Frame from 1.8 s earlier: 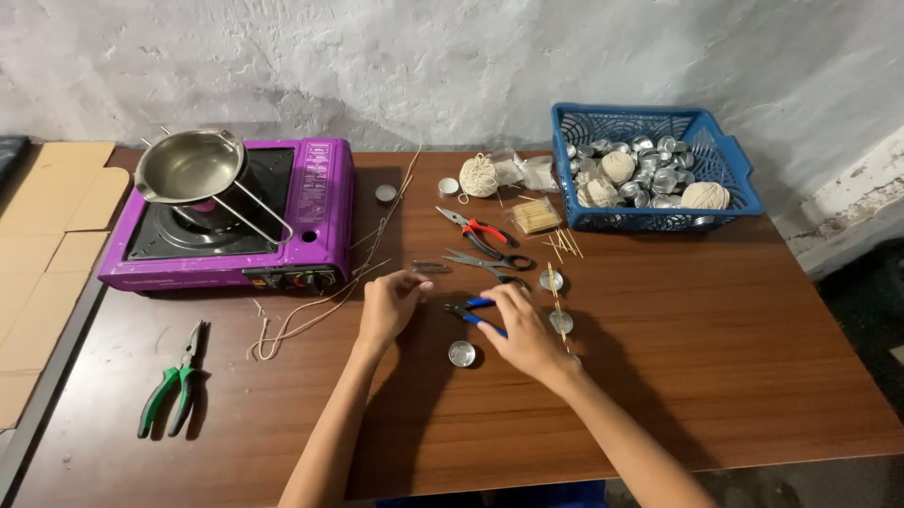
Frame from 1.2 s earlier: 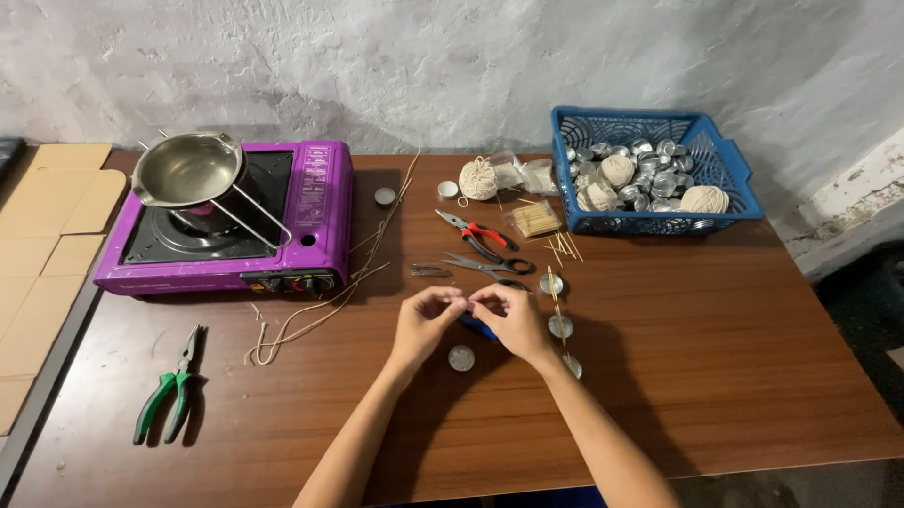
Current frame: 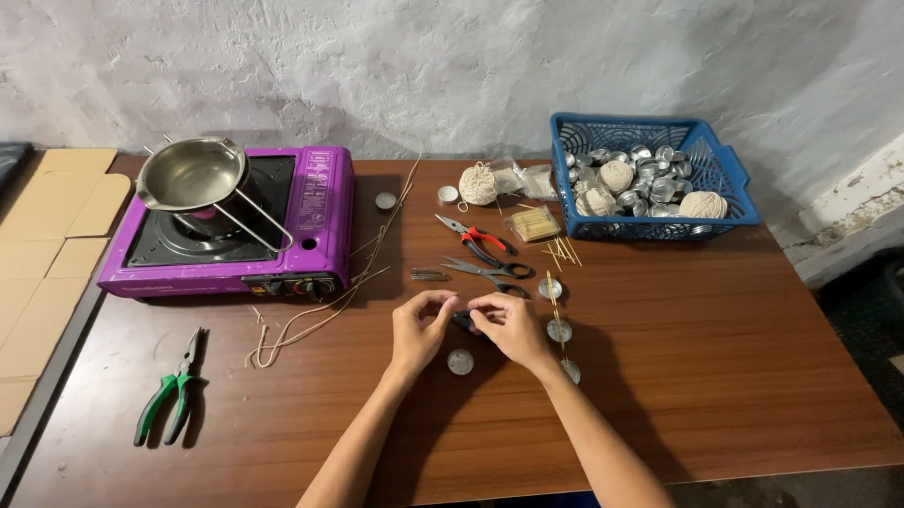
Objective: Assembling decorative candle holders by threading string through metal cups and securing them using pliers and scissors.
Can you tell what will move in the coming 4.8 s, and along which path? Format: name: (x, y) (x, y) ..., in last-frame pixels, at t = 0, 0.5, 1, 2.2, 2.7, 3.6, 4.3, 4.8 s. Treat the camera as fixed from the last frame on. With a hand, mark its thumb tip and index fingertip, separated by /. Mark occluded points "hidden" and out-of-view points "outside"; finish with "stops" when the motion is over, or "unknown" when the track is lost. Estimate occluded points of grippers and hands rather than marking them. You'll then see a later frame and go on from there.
short wick piece: (463, 306) (453, 313) (463, 304) (475, 306) (472, 308) (475, 308) (473, 308) (481, 315)
left hand: (457, 300)/(455, 297) (445, 294)/(439, 286) (466, 306)/(464, 294) (460, 306)/(461, 295) (473, 313)/(467, 298) (480, 320)/(475, 303) (471, 315)/(466, 300) (487, 328)/(482, 305)
right hand: (472, 314)/(467, 305) (470, 318)/(463, 308) (472, 313)/(464, 302) (482, 301)/(475, 300) (476, 304)/(474, 297) (480, 302)/(475, 293) (492, 293)/(484, 290) (486, 296)/(484, 287)

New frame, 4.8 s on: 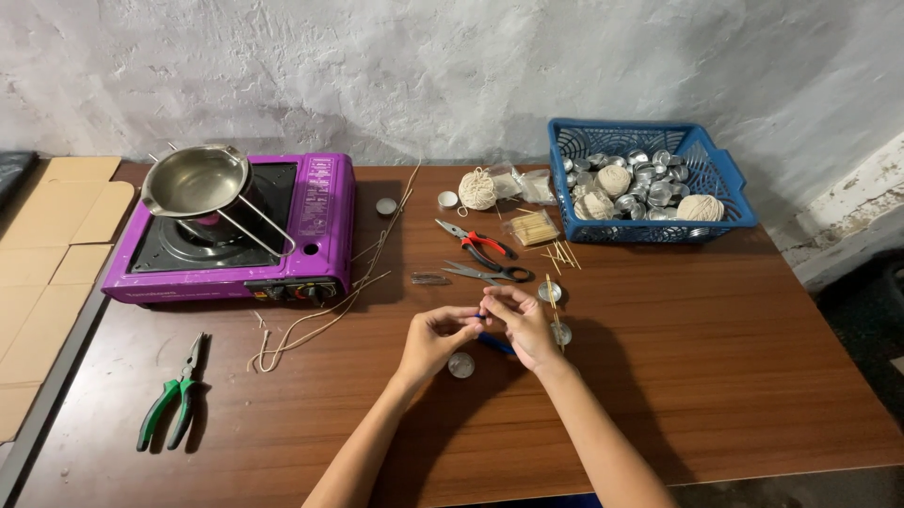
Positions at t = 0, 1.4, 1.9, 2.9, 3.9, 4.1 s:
blue-handled cutters: (486, 332) (472, 321) (478, 315) (495, 305) stops
short wick piece: (480, 317) (446, 293) stops
left hand: (486, 331)/(482, 308) (447, 297)/(448, 292) (442, 294)/(444, 289) (448, 300)/(449, 295) stops
right hand: (486, 300)/(484, 290) (484, 348)/(486, 303) (482, 328)/(493, 308) (491, 308)/(491, 297) (483, 310)/(486, 301) (481, 311)/(485, 304)

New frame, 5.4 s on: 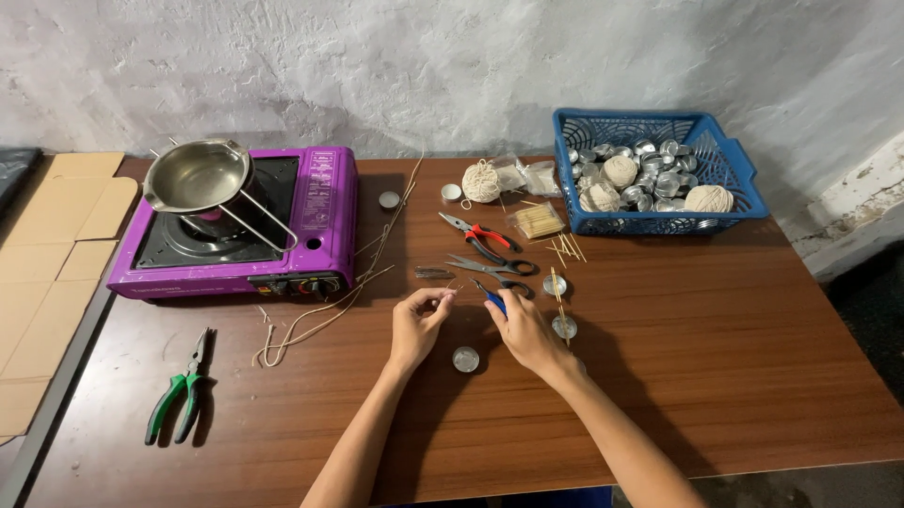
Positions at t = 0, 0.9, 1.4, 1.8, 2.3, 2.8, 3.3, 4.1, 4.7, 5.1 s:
blue-handled cutters: (493, 298) (501, 293) (492, 304) (506, 295) (495, 305) (495, 306) (476, 316) (488, 330) stops
short wick piece: (455, 291) hidden hidden hidden hidden hidden hidden (474, 317) (478, 314) (479, 308)
left hand: (452, 298)/(454, 293) (450, 300)/(440, 283) (446, 307)/(449, 292) (448, 314)/(437, 306) (436, 304)/(430, 300) (472, 303)/(465, 299) (440, 291)/(433, 286) (476, 322)/(456, 303) (469, 323)/(455, 313) (465, 312)/(465, 310)
right hand: (486, 306)/(494, 299) (497, 304)/(507, 290) (492, 315)/(500, 300) (501, 305)/(510, 293) (496, 320)/(510, 298) (493, 323)/(509, 297) (480, 334)/(489, 304) (481, 321)/(481, 319) (485, 318)/(481, 320) (491, 301)/(494, 292)

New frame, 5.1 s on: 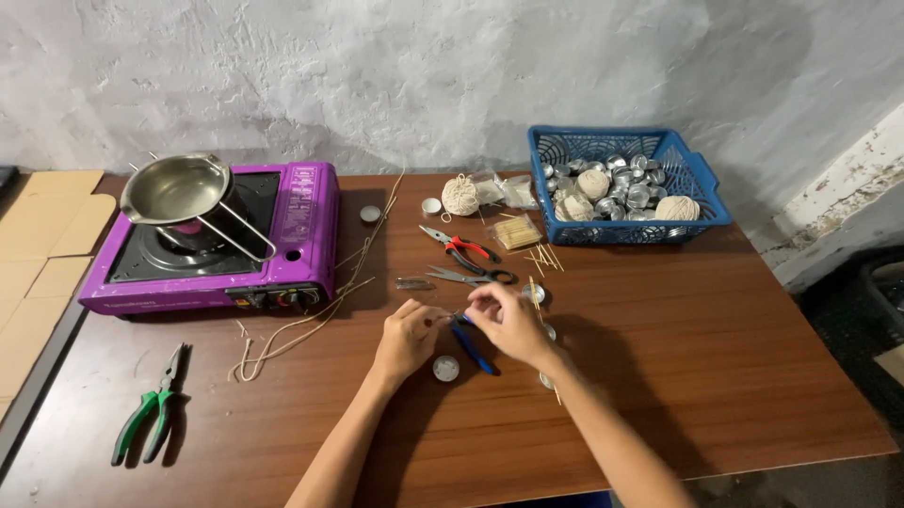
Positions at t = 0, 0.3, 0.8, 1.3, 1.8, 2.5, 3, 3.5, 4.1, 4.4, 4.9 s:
small metal wick tab: (451, 317) (428, 306) stops
stiff waxed wick: hidden hidden hidden hidden hidden hidden (482, 255) (473, 249) (462, 243) (469, 248) (480, 267)
left hand: (446, 318)/(445, 316) (427, 306)/(428, 303) stops
right hand: (471, 306)/(473, 298) (490, 235)/(491, 234) (505, 234)/(506, 235) (500, 228)/(500, 236) (502, 227)/(502, 238) (480, 219)/(483, 217) (483, 230)/(485, 223) (503, 233)/(504, 238) (474, 249)/(479, 250) (475, 263)/(478, 263) (480, 273)/(484, 271)

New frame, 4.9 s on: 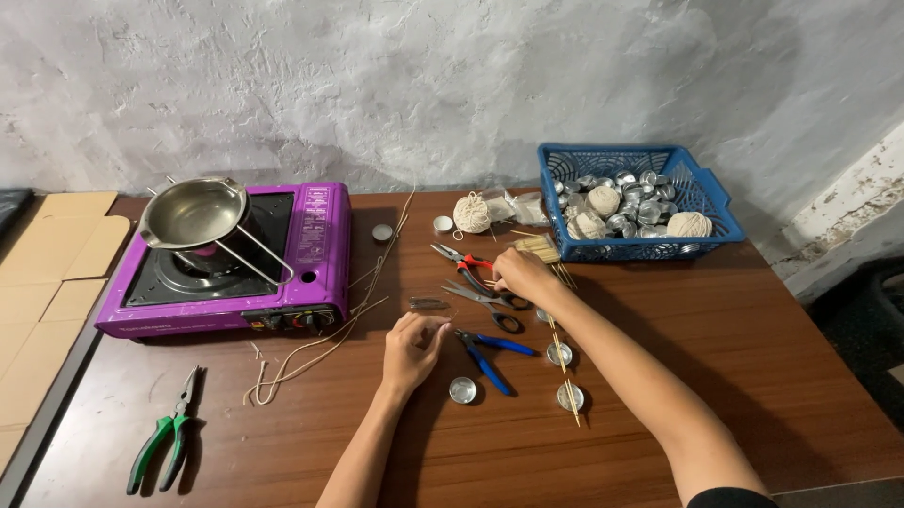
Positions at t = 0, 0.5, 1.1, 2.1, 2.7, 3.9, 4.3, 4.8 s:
small metal wick tab: (448, 326) (447, 324) (446, 312) (472, 326) stops
stiff waxed wick: (493, 282) (492, 281) (482, 297) (478, 325) stops
left hand: (450, 326)/(448, 321) (448, 325)/(448, 320) (444, 318)/(443, 309) (472, 330)/(476, 324) stops
right hand: (493, 289)/(498, 286) (508, 280)/(504, 276) (488, 308)/(486, 305) (483, 328)/(477, 318) (483, 330)/(476, 321) stops

